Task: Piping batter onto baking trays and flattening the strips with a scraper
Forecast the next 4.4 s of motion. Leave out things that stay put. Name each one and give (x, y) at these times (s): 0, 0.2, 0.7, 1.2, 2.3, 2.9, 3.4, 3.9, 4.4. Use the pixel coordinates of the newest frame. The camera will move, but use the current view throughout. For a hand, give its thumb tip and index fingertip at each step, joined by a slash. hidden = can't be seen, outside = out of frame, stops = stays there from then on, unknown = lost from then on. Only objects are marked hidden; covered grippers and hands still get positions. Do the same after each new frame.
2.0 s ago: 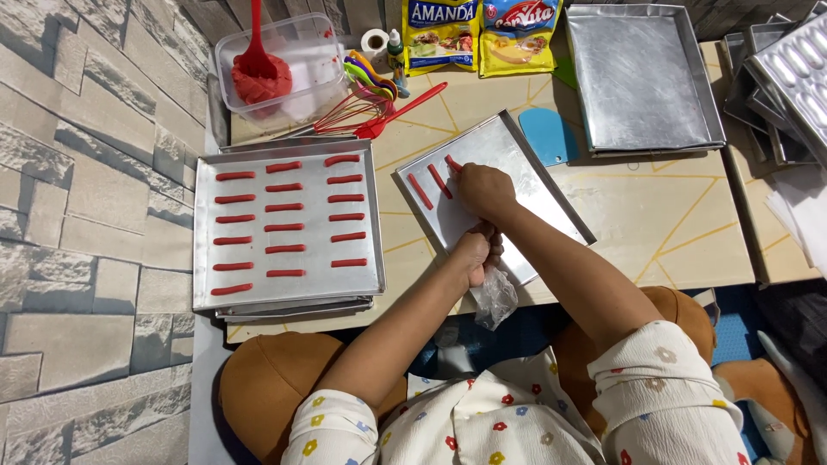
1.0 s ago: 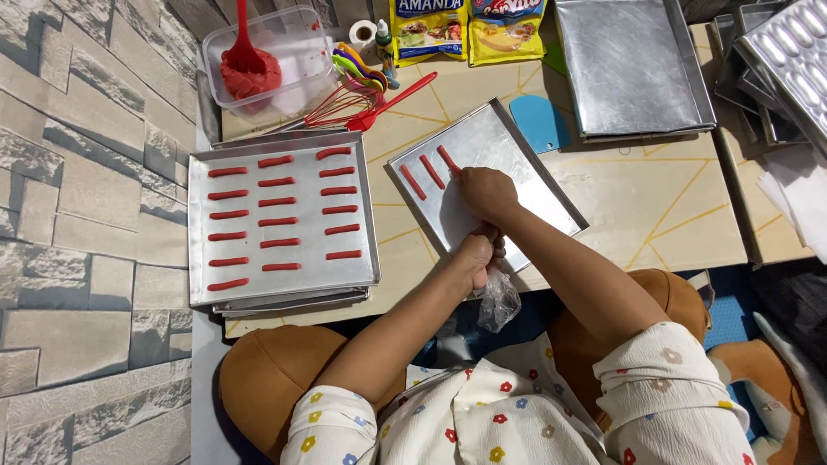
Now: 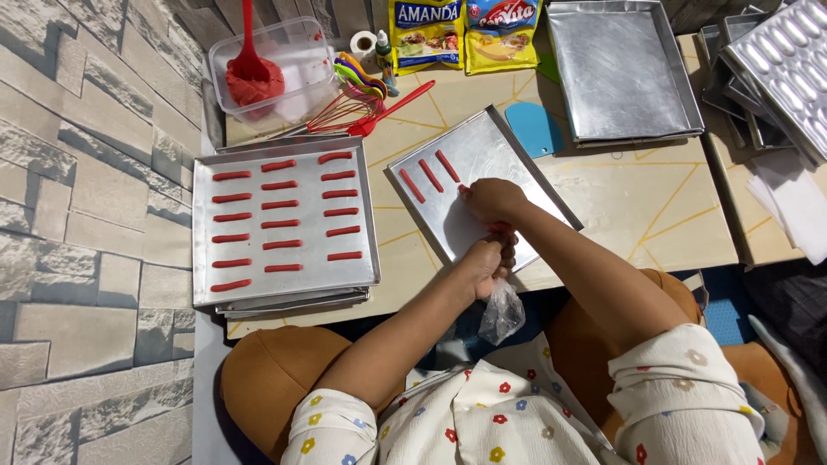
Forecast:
piping bag of red batter: (498, 226) (504, 232) (507, 185) (506, 177) (507, 195) (492, 196) (490, 198) (490, 202) (493, 210)
left hand: (507, 240)/(514, 243) (516, 255)/(521, 257) (499, 224)/(508, 234) (500, 215)/(503, 234) (505, 224)/(516, 237) (494, 211)/(508, 213) (494, 212)/(504, 215) (496, 218)/(505, 218) (501, 222)/(509, 224)
right hand: (467, 200)/(474, 203) (476, 220)/(483, 213) (484, 176)/(490, 162) (488, 161)/(488, 163) (500, 154)/(487, 164) (465, 150)/(475, 164) (461, 153)/(474, 167) (461, 158)/(473, 170) (465, 166)/(476, 176)

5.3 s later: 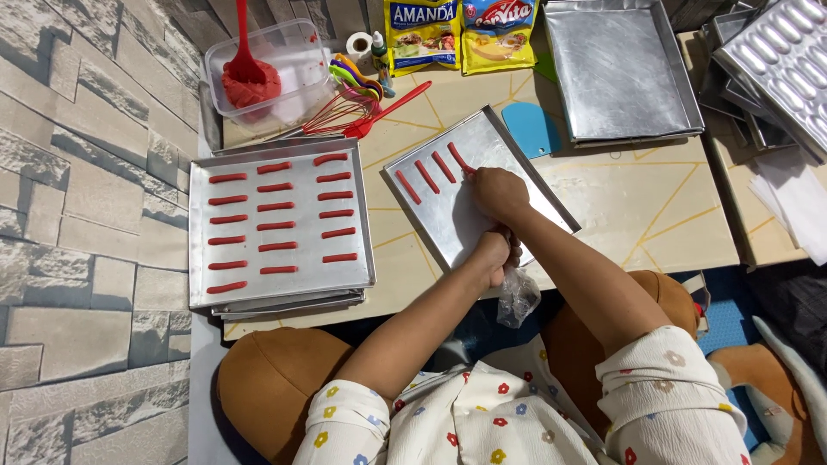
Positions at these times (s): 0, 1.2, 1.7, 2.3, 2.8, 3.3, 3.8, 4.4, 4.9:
piping bag of red batter: (500, 220) (507, 201) (507, 186) (497, 185) (500, 190) (507, 199) (513, 206) (520, 212) (515, 178)
left hand: (506, 232)/(511, 235) (507, 224)/(519, 234) (510, 199)/(523, 204) (501, 199)/(510, 199) (507, 207)/(517, 206) (513, 214)/(525, 215) (521, 220)/(531, 223) (527, 227)/(539, 232) (516, 211)/(528, 218)
right hand: (473, 178)/(481, 186) (491, 164)/(494, 167) (482, 143)/(491, 157) (467, 145)/(478, 154) (474, 149)/(481, 161) (481, 158)/(489, 168) (488, 164)/(496, 172) (497, 173)/(502, 180) (491, 168)/(504, 151)

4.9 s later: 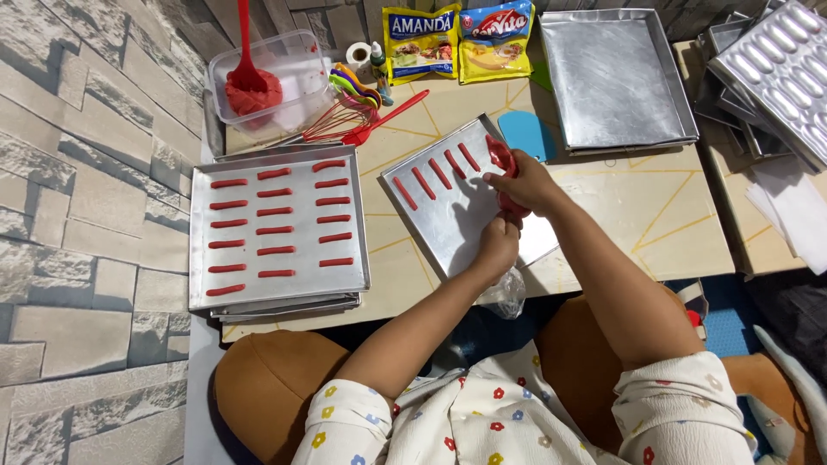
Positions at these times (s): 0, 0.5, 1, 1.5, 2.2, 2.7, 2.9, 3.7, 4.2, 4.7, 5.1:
piping bag of red batter: (509, 189) (488, 192) (487, 195) (503, 192) (518, 189) (508, 183) (508, 185) (515, 196) (520, 202) (525, 210) (525, 215)
left hand: (510, 220)/(522, 227) (488, 226)/(500, 232) (488, 225)/(502, 234) (499, 223)/(511, 233) (519, 210)/(531, 219) (514, 199)/(523, 201) (515, 201)/(525, 203) (523, 212)/(533, 213) (530, 221)/(541, 222) (536, 227)/(547, 229) (529, 245)/(541, 251)
right hand: (485, 178)/(498, 161) (464, 175)/(471, 180) (471, 172)/(472, 185) (489, 152)/(481, 169) (497, 146)/(504, 160) (487, 147)/(494, 154) (488, 151)/(496, 155) (490, 156)/(501, 166) (498, 168)/(506, 174) (502, 173)/(512, 181) (499, 192)/(502, 184)

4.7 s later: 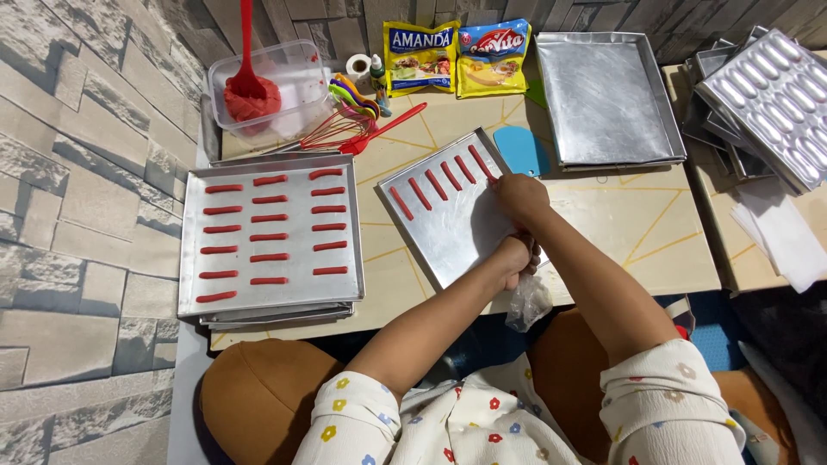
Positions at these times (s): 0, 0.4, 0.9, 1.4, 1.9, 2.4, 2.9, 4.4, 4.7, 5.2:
piping bag of red batter: (518, 222) (519, 228) (451, 236) (443, 250) (444, 249) (455, 238) (404, 258) (393, 243) (395, 230) (396, 229)
left hand: (529, 239)/(540, 242) (522, 257)/(533, 263) (439, 274)/(452, 286) (443, 289)/(453, 298) (442, 284)/(442, 308) (444, 287)/(451, 274) (422, 256)/(415, 241) (406, 232)/(384, 226) (415, 216)/(386, 212) (439, 237)/(403, 213)
right hand: (497, 186)/(506, 193) (494, 205)/(497, 196) (446, 262)/(437, 226) (434, 286)/(422, 241) (424, 284)/(416, 271) (436, 275)/(434, 248) (428, 288)/(427, 282) (428, 254)/(426, 251) (423, 256)/(422, 255) (422, 262)/(426, 278)

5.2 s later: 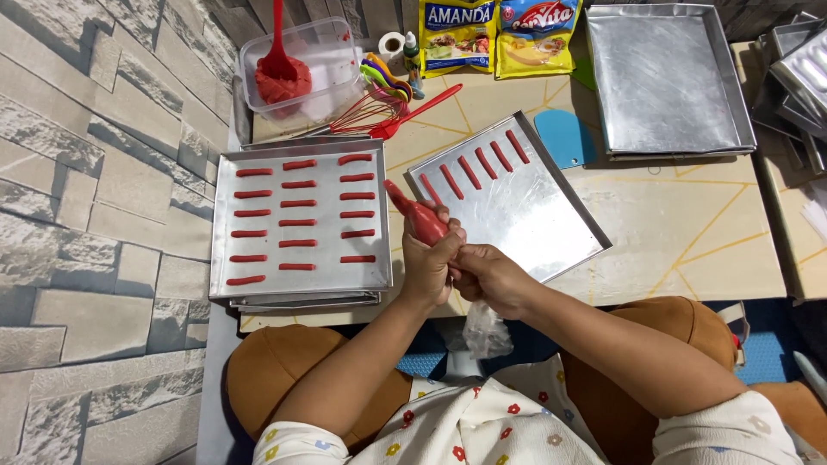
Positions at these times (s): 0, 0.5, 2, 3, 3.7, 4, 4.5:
piping bag of red batter: (425, 223) (426, 217) (431, 216) (426, 220) (405, 203) (412, 207) (411, 212)
left hand: (470, 234)/(433, 206) (453, 206)/(428, 199) (419, 191)/(421, 191) (444, 208)/(420, 199) (421, 186)/(397, 179) (428, 190)/(401, 188) (427, 193)/(404, 191)
right hand: (451, 258)/(455, 276) (462, 239)/(466, 238) (470, 233)/(465, 233) (444, 242)/(451, 259) (438, 226)/(443, 223) (441, 231)/(443, 228) (431, 252)/(443, 253)

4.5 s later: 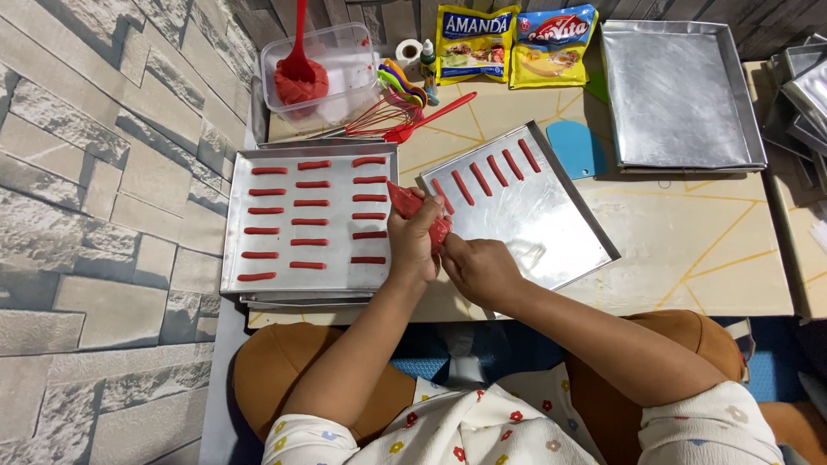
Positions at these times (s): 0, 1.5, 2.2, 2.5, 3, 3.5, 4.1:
piping bag of red batter: (424, 216) (429, 218) (428, 219) (427, 216) (431, 212) (431, 212) (484, 215)
left hand: (441, 198)/(417, 194) (432, 192)/(423, 192) (448, 204)/(418, 193) (442, 190)/(423, 188) (461, 205)/(418, 191) (466, 213)/(427, 192) (464, 218)/(474, 191)
right hand: (441, 256)/(453, 258) (460, 240)/(463, 239) (447, 241)/(447, 260) (449, 236)/(448, 254) (466, 235)/(465, 233) (457, 233)/(461, 244) (464, 226)/(469, 210)

